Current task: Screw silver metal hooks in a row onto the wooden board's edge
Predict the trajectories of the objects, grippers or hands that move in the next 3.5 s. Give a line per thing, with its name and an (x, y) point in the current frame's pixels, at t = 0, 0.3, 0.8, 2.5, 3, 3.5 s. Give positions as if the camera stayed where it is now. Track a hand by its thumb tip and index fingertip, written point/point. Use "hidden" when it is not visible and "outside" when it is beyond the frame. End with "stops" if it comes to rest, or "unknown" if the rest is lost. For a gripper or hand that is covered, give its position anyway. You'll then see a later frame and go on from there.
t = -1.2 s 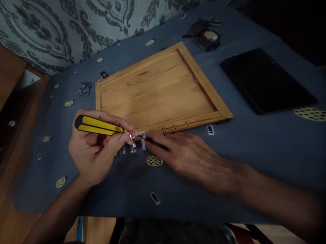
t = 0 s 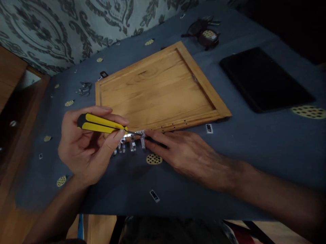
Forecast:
left hand: (126, 132)/(109, 110) (117, 129)/(101, 109) (121, 131)/(106, 111) unknown

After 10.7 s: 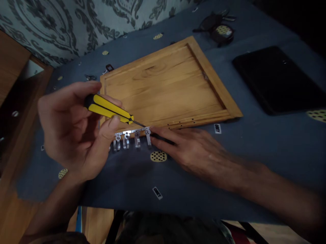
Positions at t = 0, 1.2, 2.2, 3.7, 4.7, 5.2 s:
yellow and black screwdriver: hidden (121, 111) (102, 103) (115, 108) (117, 107) (119, 108)

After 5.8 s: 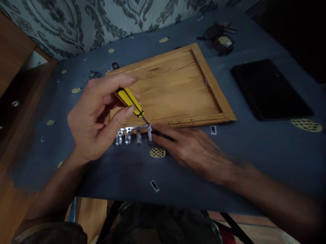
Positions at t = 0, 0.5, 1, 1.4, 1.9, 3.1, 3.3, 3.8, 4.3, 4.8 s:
yellow and black screwdriver: (130, 102) (124, 103) (125, 103) (126, 103) (130, 100) (123, 101) (125, 102) (127, 103) (128, 100) (131, 103)
left hand: (133, 111)/(137, 73) (141, 114)/(131, 76) (139, 113)/(131, 76) (138, 113)/(130, 75) (136, 112)/(141, 74) (129, 108)/(126, 72) (135, 112)/(136, 77) (138, 111)/(136, 76) (136, 112)/(143, 76) (142, 114)/(147, 78)

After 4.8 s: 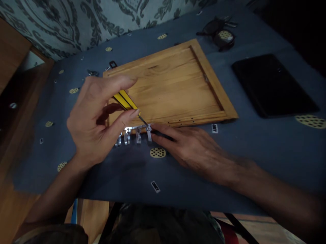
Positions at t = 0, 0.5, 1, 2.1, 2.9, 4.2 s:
yellow and black screwdriver: (128, 103) (130, 101) (117, 95) (126, 100) (131, 100) (114, 93)
left hand: (141, 114)/(144, 76) (138, 115)/(148, 71) (135, 115)/(122, 73) (139, 112)/(134, 74) (138, 113)/(145, 74) (127, 104)/(116, 70)

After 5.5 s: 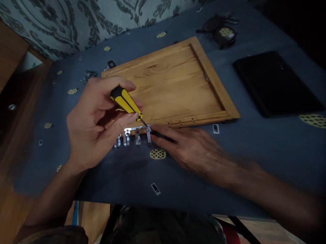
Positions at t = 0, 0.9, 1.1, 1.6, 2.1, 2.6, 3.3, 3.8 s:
yellow and black screwdriver: (128, 104) (132, 101) (134, 101) (129, 105) (126, 98) (122, 100) (102, 92) (118, 104)
left hand: (139, 116)/(139, 85) (138, 115)/(146, 80) (138, 117)/(151, 79) (136, 117)/(140, 82) (136, 115)/(141, 69) (135, 113)/(129, 78) (123, 103)/(105, 65) (132, 114)/(126, 95)

